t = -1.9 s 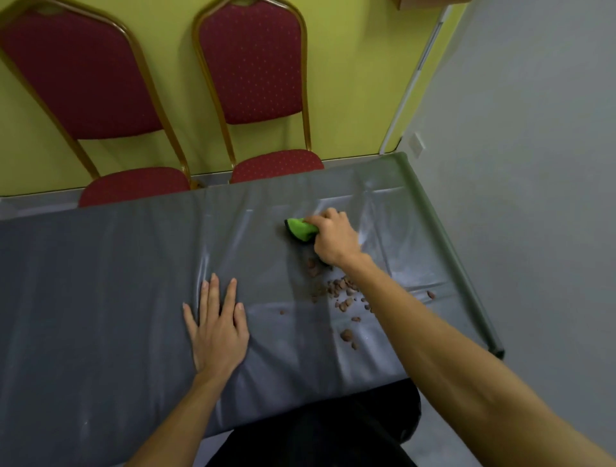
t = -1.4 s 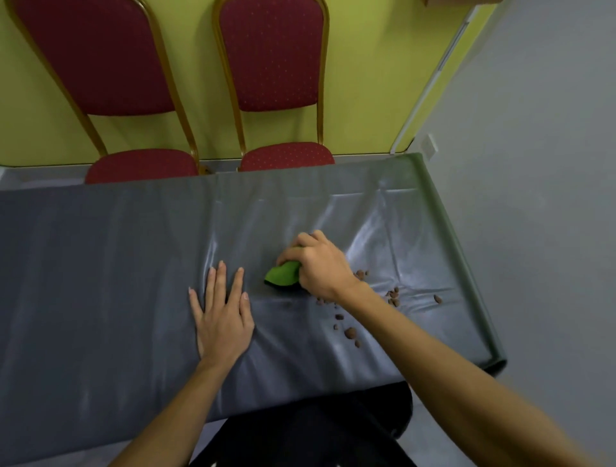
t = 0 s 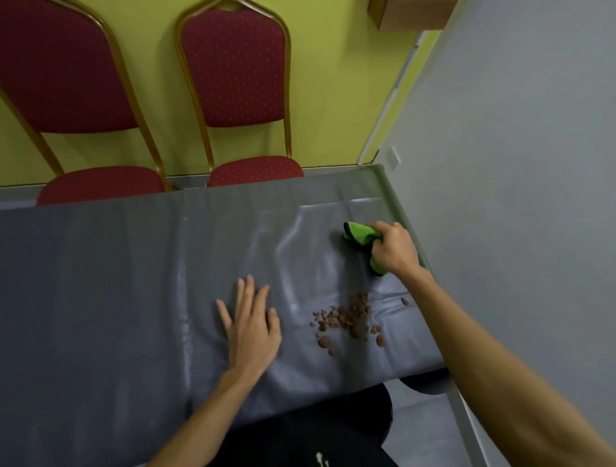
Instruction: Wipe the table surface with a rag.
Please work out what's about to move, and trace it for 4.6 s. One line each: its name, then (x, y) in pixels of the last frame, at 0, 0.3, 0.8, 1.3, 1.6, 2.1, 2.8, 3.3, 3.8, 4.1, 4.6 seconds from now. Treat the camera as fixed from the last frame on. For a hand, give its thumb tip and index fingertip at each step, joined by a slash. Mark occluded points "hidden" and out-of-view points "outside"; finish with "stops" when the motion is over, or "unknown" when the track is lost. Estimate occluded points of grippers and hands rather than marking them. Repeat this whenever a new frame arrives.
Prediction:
green rag with black trim: (368, 242) (350, 280) (411, 279) (394, 301) (399, 319) (437, 322) (363, 337) (369, 295) (344, 286) (326, 276) (329, 278)
pile of brown debris: (348, 322) (348, 325) (346, 323) (346, 323) (346, 323) (346, 323) (340, 323) (336, 325) (331, 342) stops
right hand: (381, 245)/(366, 231) (348, 285)/(344, 267) (416, 286)/(414, 270) (397, 302)/(397, 289) (397, 323)/(408, 311) (441, 326)/(449, 319) (367, 335)/(377, 334) (371, 299)/(372, 281) (356, 285)/(339, 265) (332, 291)/(319, 272) (353, 279)/(325, 263)

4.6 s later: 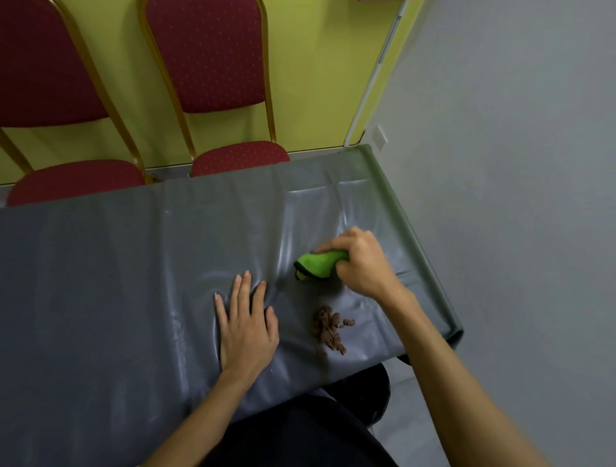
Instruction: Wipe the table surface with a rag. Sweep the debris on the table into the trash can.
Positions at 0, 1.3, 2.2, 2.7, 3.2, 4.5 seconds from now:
trash can with black liner: (360, 392) (360, 392) (360, 392) (360, 392) (360, 388) outside
left hand: (268, 310)/(259, 285) (312, 401)/(318, 368) (365, 462)/(372, 441) (350, 408)/(348, 391) (334, 387)/(335, 366) outside/(305, 420)
right hand: (346, 263)/(317, 249) (354, 451)/(362, 423) outside/(423, 461) (389, 426)/(396, 416) (374, 421)/(383, 405) outside

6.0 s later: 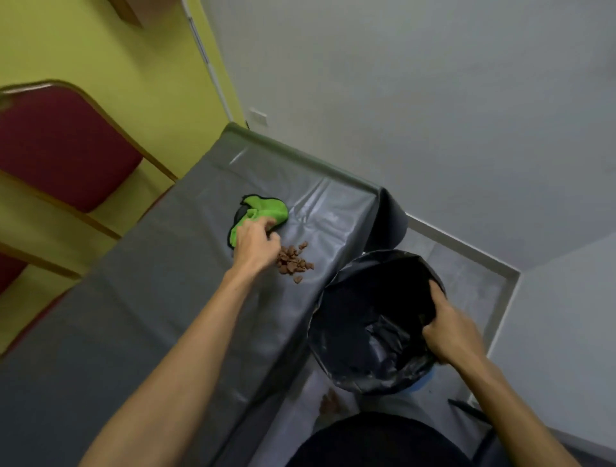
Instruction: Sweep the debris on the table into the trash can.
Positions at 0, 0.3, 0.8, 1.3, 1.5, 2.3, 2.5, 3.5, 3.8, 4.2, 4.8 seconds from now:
green rag with black trim: (258, 217) (264, 211) (281, 238) (353, 300) (296, 257) (332, 289) (266, 235) (263, 243) (301, 260) (350, 294) (299, 261)
pile of brown debris: (294, 261) (294, 261) (300, 263) (378, 339) (377, 345) (381, 349) (379, 348) stops
left hand: (273, 236)/(273, 225) (267, 225)/(265, 207) (279, 253)/(284, 229) (340, 297)/(360, 278) (283, 259)/(296, 248) (335, 286)/(340, 275) (267, 232)/(266, 224) (270, 242)/(262, 236) (309, 280)/(302, 266) (353, 289)/(357, 277) (310, 285)/(303, 270)
right hand: (433, 327)/(430, 275) (429, 324)/(429, 273) (430, 318)/(426, 269) (431, 326)/(429, 277) (432, 334)/(432, 286) (436, 339)/(435, 290) (437, 340)/(433, 292) (438, 340)/(431, 295) (439, 338)/(432, 293) stops

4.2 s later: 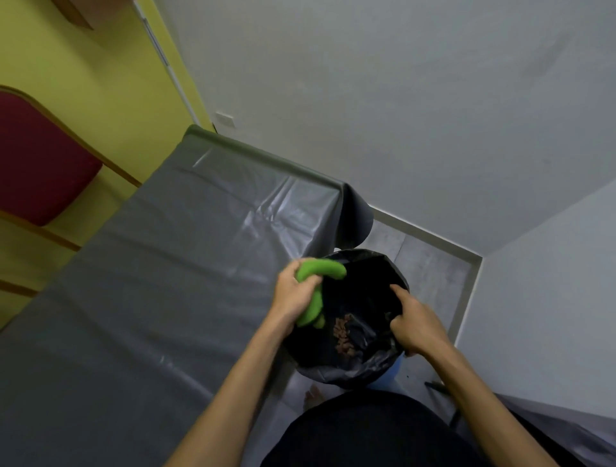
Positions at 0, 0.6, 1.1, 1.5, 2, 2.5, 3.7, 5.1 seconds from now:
green rag with black trim: (316, 287) (266, 259) (326, 315) (265, 269) (276, 279) (236, 259) (238, 278) (238, 278)
trash can with black liner: (347, 319) (345, 319) (348, 320) (344, 320) (344, 322) (344, 326) (412, 301) (370, 288)
pile of brown debris: (344, 335) (344, 337) (344, 345) (343, 338) (343, 340) (341, 344) (398, 308) (362, 284)
left hand: (317, 281)/(321, 270) (277, 281)/(270, 267) (317, 314)/(329, 298) (258, 267)/(262, 252) (285, 286)/(282, 279) (242, 260)/(237, 257) (364, 334)/(355, 286) (345, 301)/(339, 282)
right hand: (403, 321)/(392, 279) (403, 322)/(393, 280) (402, 323)/(390, 281) (402, 322)/(392, 282) (404, 324)/(393, 284) (403, 332)/(392, 291) (473, 321)/(467, 282) (393, 308)/(397, 291)

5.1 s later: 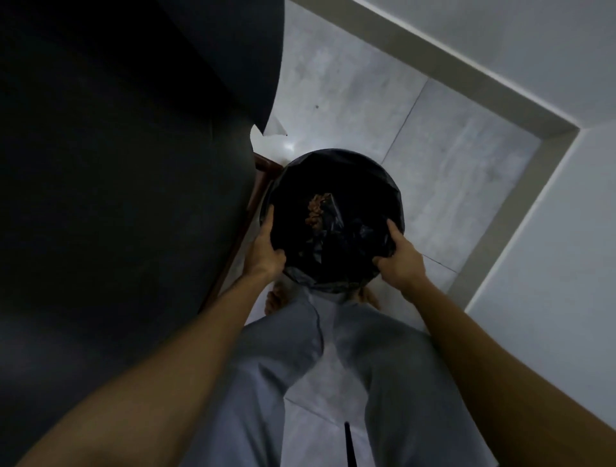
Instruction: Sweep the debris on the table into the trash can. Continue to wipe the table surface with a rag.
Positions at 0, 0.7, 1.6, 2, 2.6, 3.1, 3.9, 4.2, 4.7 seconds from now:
trash can with black liner: (332, 220) (307, 216) stops
left hand: (276, 250)/(265, 207) (253, 421)/(220, 316) unknown
right hand: (378, 261)/(391, 220) (437, 403)/(469, 306) unknown

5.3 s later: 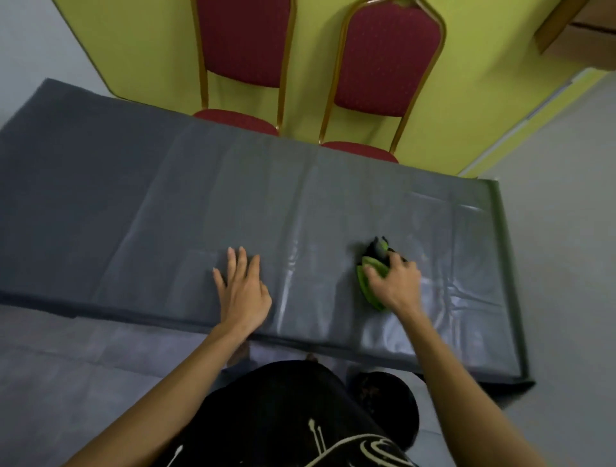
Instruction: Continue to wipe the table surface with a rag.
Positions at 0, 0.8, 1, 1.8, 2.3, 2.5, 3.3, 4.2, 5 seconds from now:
green rag with black trim: (376, 271) (389, 278) (424, 302) (511, 348) (501, 350) (486, 332) (399, 262) (336, 247) (305, 217)
left hand: (258, 282)/(253, 255) (362, 297)/(351, 267) (362, 305)/(350, 278) (363, 306)/(351, 277) (363, 306)/(352, 277) (363, 306)/(352, 277) (315, 284)/(301, 260) (286, 272)/(273, 247) (222, 261)/(207, 240)
right hand: (369, 271)/(385, 261) (388, 295)/(391, 276) (431, 315)/(428, 289) (523, 373)/(518, 343) (515, 367)/(509, 336) (486, 353)/(485, 327) (395, 280)/(402, 267) (345, 257)/(339, 238) (316, 224)/(308, 204)

